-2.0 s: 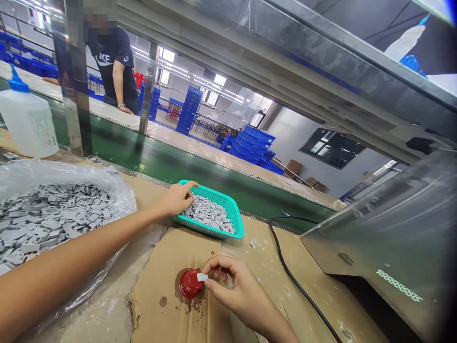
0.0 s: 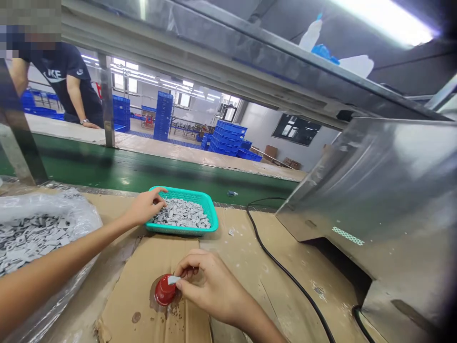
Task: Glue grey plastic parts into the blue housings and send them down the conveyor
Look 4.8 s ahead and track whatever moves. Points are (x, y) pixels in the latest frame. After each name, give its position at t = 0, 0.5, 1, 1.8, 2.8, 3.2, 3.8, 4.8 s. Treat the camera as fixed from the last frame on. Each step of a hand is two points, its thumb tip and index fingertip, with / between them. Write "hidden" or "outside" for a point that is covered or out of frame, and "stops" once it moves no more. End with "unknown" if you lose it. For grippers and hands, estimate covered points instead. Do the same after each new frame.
small grey plastic part: (174, 280) (207, 268) (216, 262) (202, 245) (166, 235) (159, 235) hidden hidden
blue housing with grey tip: (233, 193) (233, 193) (231, 192) (144, 229) (133, 247) (127, 243) (86, 218) (146, 170)
left hand: (161, 200)/(168, 192) (220, 190)/(220, 185) (233, 192)/(231, 189) (158, 233)/(154, 232) (162, 251)/(169, 239) (160, 244)/(162, 241) (146, 216)/(149, 208) (142, 176)/(143, 179)
right hand: (181, 279)/(175, 280) (213, 275)/(207, 272) (220, 268)/(216, 263) (205, 252)/(201, 250) (167, 239)/(169, 237) (161, 238)/(162, 236) (162, 237)/(158, 201) (196, 208)/(189, 205)

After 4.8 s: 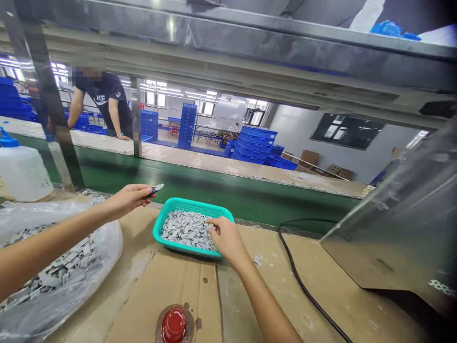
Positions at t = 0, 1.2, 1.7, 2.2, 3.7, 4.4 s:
blue housing with grey tip: (155, 190) (131, 194) (131, 194) (131, 194) (131, 194) hidden
small grey plastic part: hidden (204, 221) (198, 226) (199, 223) (174, 313) (175, 315)
left hand: (156, 191)/(158, 194) (201, 224)/(207, 215) (201, 227)/(195, 227) (199, 222)/(198, 223) (190, 220)/(194, 222) (193, 217)/(194, 224)
right hand: (213, 228)/(206, 223) (210, 225)/(207, 222) (202, 230)/(196, 229) (202, 230)/(199, 229) (184, 313)/(170, 324) (188, 317)/(174, 327)

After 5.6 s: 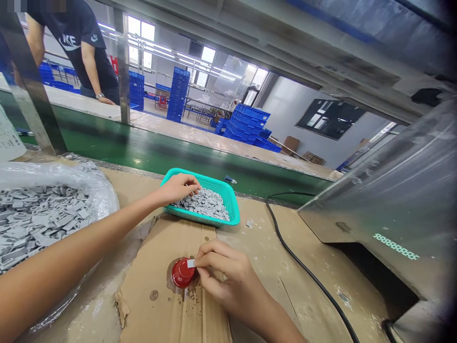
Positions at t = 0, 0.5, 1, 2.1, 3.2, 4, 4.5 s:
small grey plastic part: (191, 263) (199, 260) (207, 263) (237, 196) hidden hidden hidden
blue housing with grey tip: (230, 180) (230, 180) hidden (230, 195) (214, 177) (150, 160) (145, 157)
left hand: (198, 187)/(200, 191) (216, 169)/(222, 162) unknown
right hand: (205, 264)/(194, 273) (214, 268)/(202, 271) (220, 268)/(208, 269) (244, 200)/(242, 198) (227, 205)/(222, 198) (222, 211)/(215, 212) (223, 210)/(214, 213)

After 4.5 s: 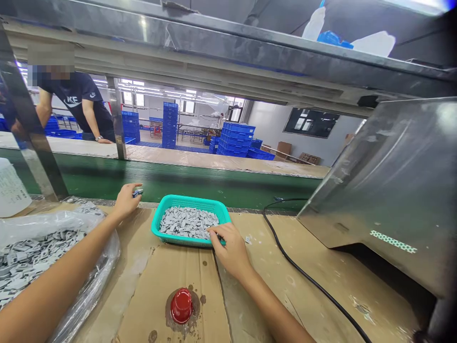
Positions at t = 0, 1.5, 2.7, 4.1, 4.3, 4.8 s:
blue housing with grey tip: (137, 191) (16, 195) (16, 195) (16, 195) (16, 195) hidden
small grey plastic part: hidden hidden (195, 209) (182, 295) stops
left hand: (144, 196)/(145, 184) (178, 213)/(185, 218) (198, 209)/(199, 208) (179, 210)/(181, 200) stops
right hand: (213, 231)/(206, 236) (202, 223)/(202, 222) (198, 209)/(195, 209) (193, 296)/(182, 306) stops

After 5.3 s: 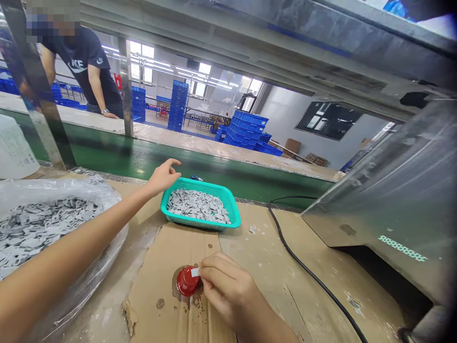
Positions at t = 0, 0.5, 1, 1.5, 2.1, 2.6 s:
small grey plastic part: (195, 272) (206, 265) (221, 257) (238, 224) (226, 236) (224, 238)
blue housing with grey tip: (196, 179) (192, 175) (197, 201) (206, 231) (220, 237) (221, 239)
left hand: (180, 173)/(181, 164) (197, 170)/(197, 169) (199, 202)/(200, 197) (209, 228)/(216, 220) (223, 251)/(210, 239) (227, 251)/(208, 239)
right hand: (205, 275)/(195, 283) (220, 268)/(209, 271) (232, 260)/(225, 262) (242, 232)/(243, 233) (233, 241)/(229, 239) (233, 247)/(224, 243)

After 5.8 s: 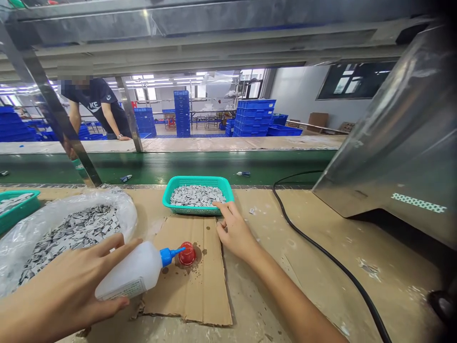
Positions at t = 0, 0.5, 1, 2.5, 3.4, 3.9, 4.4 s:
white glue bottle with blue nozzle: (134, 272) (134, 268) (136, 257) (55, 173) stops
small grey plastic part: hidden hidden hidden (214, 203) (189, 240) (187, 243) (182, 229)
blue housing with grey tip: (243, 173) (243, 173) (243, 173) (243, 173) (160, 150) (168, 176) (173, 179)
left hand: (120, 293)/(143, 241) (125, 284)/(143, 236) (124, 274)/(142, 228) (124, 160)/(125, 156) (173, 155)/(171, 150) (175, 182)/(180, 175) (176, 182)/(179, 180)
right hand: (222, 223)/(210, 203) (222, 223)/(211, 204) (224, 210)/(215, 194) (214, 204)/(214, 202) (196, 239)/(187, 242) (194, 241)/(185, 245) (193, 229)/(181, 232)

